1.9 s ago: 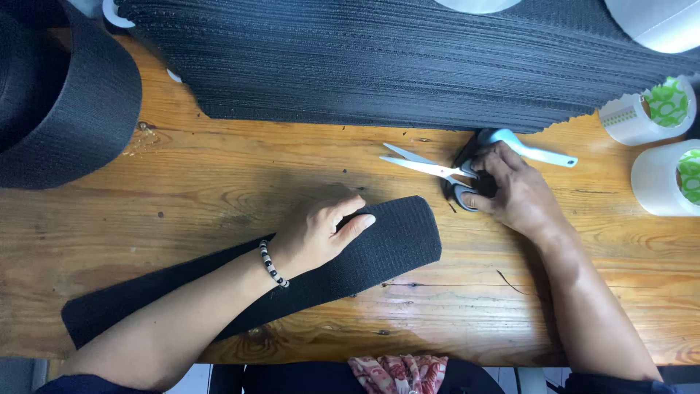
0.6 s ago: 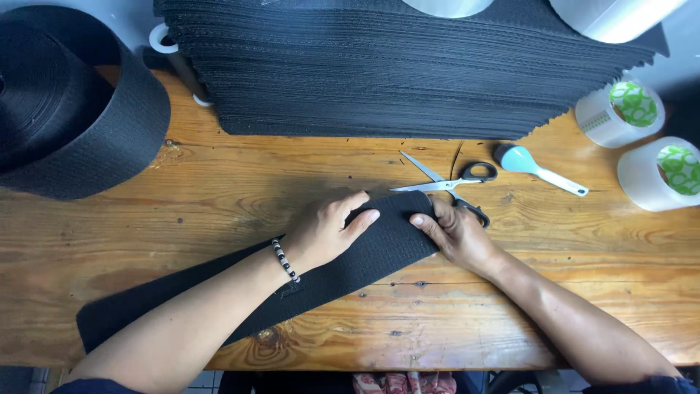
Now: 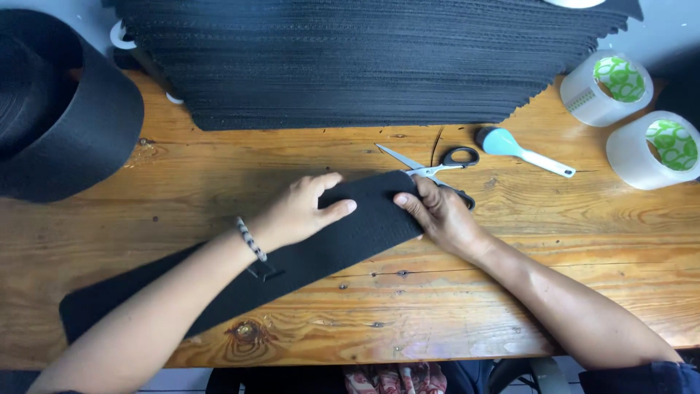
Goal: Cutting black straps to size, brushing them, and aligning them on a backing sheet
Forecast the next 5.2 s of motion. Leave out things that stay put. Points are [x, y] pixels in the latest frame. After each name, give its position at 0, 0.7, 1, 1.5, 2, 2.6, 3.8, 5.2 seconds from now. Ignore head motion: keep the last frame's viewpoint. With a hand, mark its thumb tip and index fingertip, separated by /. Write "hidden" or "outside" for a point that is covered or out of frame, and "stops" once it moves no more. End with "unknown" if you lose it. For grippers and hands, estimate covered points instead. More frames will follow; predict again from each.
black strap with logo: [266, 271] [267, 189] [269, 177] [271, 177] [282, 168] [333, 179] [309, 180] [307, 193]
left hand: [350, 199]/[338, 177] [277, 102]/[261, 97] [210, 84]/[191, 64] [166, 109]/[148, 78] [165, 133]/[158, 141] [175, 210]/[165, 192] [139, 195]/[110, 221] [141, 195]/[135, 177]
right hand: [399, 194]/[404, 200] [432, 181]/[412, 174] [410, 228]/[385, 202] [393, 279]/[375, 206] [428, 220]/[417, 209] [501, 186]/[473, 175] [477, 177]/[495, 180] [470, 187]/[502, 190]

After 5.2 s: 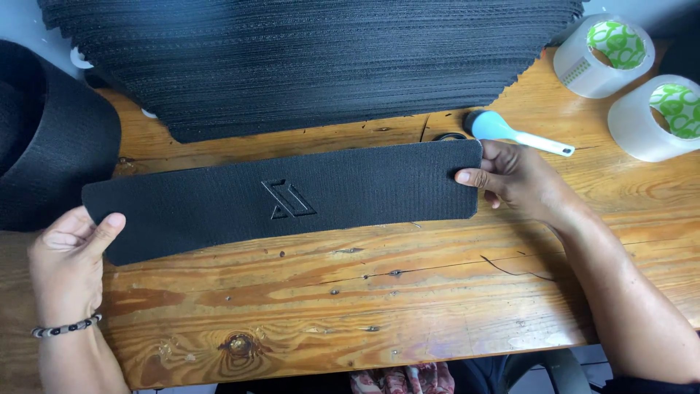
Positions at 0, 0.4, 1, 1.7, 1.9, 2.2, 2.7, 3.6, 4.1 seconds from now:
black strap with logo: [287, 199] [288, 200] [291, 199] [291, 205] [276, 207] [298, 232] [275, 216] [255, 196] [254, 197]
black-handled scissors: [450, 137] [450, 137] [450, 137] [450, 137] [450, 137] [450, 137] [450, 137] [430, 182] [519, 103]
left hand: [120, 216]/[112, 199] [124, 219]/[116, 201] [124, 220]/[118, 201] [119, 217]/[55, 176] [248, 214]/[220, 154] [318, 205]/[310, 170] [290, 182]/[283, 168] [239, 158]/[245, 157] [239, 157]/[240, 158]
right hand: [457, 177]/[491, 177] [461, 173]/[497, 175] [463, 172]/[477, 181] [455, 182]/[452, 182] [437, 192]/[455, 199] [431, 214]/[424, 207] [450, 181]/[435, 184] [424, 195]/[437, 167] [520, 111]/[531, 99]

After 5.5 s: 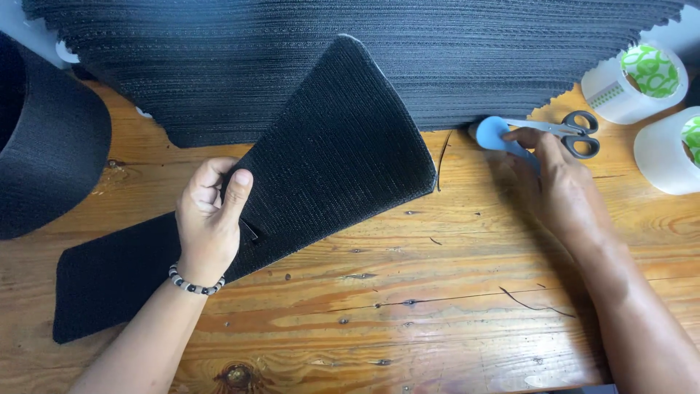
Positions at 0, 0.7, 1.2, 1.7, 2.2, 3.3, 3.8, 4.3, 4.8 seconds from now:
light blue brush: [514, 146] [535, 169] [525, 198] [562, 144] [547, 171] [460, 146] [465, 160] [465, 209] [465, 267]
right hand: [512, 162]/[514, 139] [546, 187]/[539, 160] [534, 209]/[526, 198] [568, 163]/[575, 138] [559, 183]/[552, 169] [476, 170]/[459, 140] [475, 174]/[461, 160] [454, 176]/[444, 168] [492, 277]/[462, 267]

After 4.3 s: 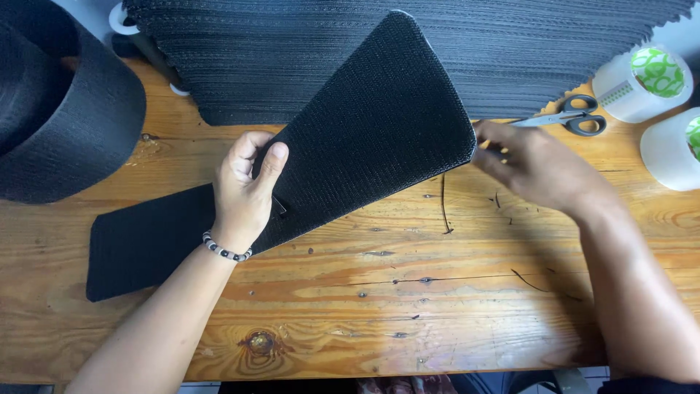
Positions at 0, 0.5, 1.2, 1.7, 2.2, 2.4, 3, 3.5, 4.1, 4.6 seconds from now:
light blue brush: [483, 193] [482, 246] [565, 167] [583, 201] [604, 256] [526, 360] [482, 263] hidden hidden [450, 233]
right hand: [474, 159]/[465, 152] [511, 250]/[481, 244] [581, 190]/[575, 163] [601, 221]/[593, 194] [634, 274]/[618, 251] [564, 364]/[545, 374] [518, 284]/[525, 280] [461, 153]/[463, 136] [469, 156]/[475, 155] [471, 225]/[455, 235]

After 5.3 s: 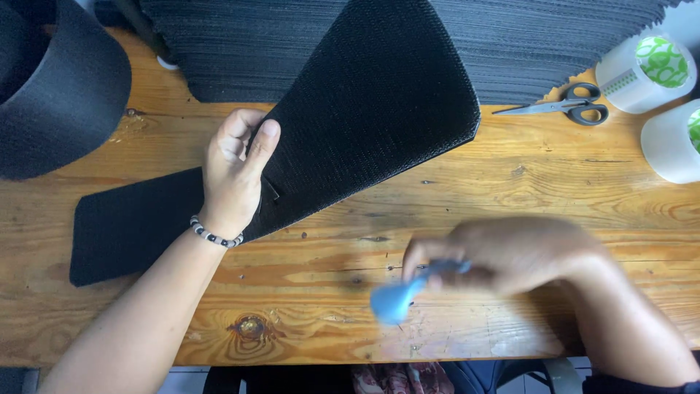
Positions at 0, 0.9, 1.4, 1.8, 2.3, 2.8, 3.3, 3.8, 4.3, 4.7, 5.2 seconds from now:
black strap with logo: [281, 177] [284, 179] [286, 183] [287, 183] [287, 183] [286, 183] [288, 182] [278, 181] [258, 182] [265, 181] [274, 187]
light blue brush: [413, 287] [435, 361] [431, 201] [498, 179] [441, 317] [435, 301] [391, 262] [406, 381] [419, 146] [376, 366] [430, 162]
left hand: [273, 125]/[275, 132] [276, 125]/[276, 132] [280, 128]/[283, 131] [284, 131]/[282, 136] [282, 129]/[281, 133] [281, 130]/[280, 134] [281, 128]/[285, 130] [272, 123]/[275, 124] [230, 105]/[244, 109] [244, 119]/[245, 113] [261, 123]/[266, 122]
right hand: [432, 289]/[413, 286] [448, 347]/[442, 351] [464, 190]/[449, 180] [530, 189]/[511, 196] [466, 294]/[458, 310] [461, 288]/[442, 292] [397, 275]/[417, 276] [413, 358]/[401, 362] [425, 166]/[422, 134] [397, 367]/[364, 362] [429, 175]/[426, 163]

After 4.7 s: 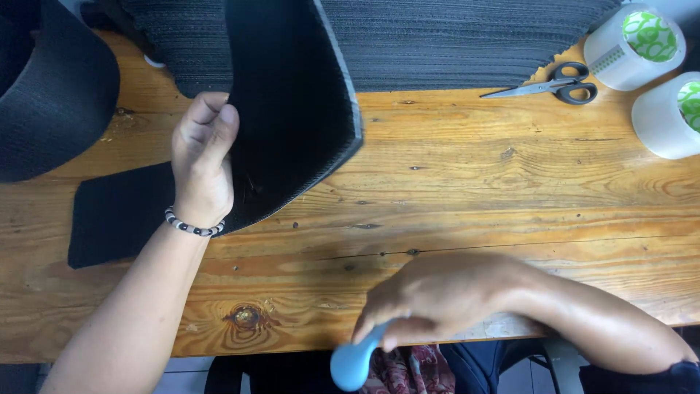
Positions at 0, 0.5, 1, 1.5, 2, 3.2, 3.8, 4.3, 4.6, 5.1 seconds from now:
light blue brush: [366, 348] [416, 148] [413, 93] [437, 98] hidden [470, 113] [480, 102] [489, 96] [414, 262] [391, 253]
left hand: [229, 112]/[231, 107] [246, 116]/[252, 115] [248, 119]/[252, 121] [249, 119]/[247, 117] [234, 111]/[235, 111] [241, 113]/[242, 118] [242, 116]/[241, 117] [245, 116]/[245, 123] [244, 118]/[243, 119] [245, 115]/[248, 115]
right hand: [387, 348]/[356, 345] [415, 160]/[412, 149] [424, 101]/[423, 93] [454, 102]/[449, 90] [378, 123]/[353, 103] [493, 119]/[497, 119] [507, 112]/[494, 102] [512, 105]/[504, 95] [442, 252]/[415, 257] [424, 299]/[401, 293]

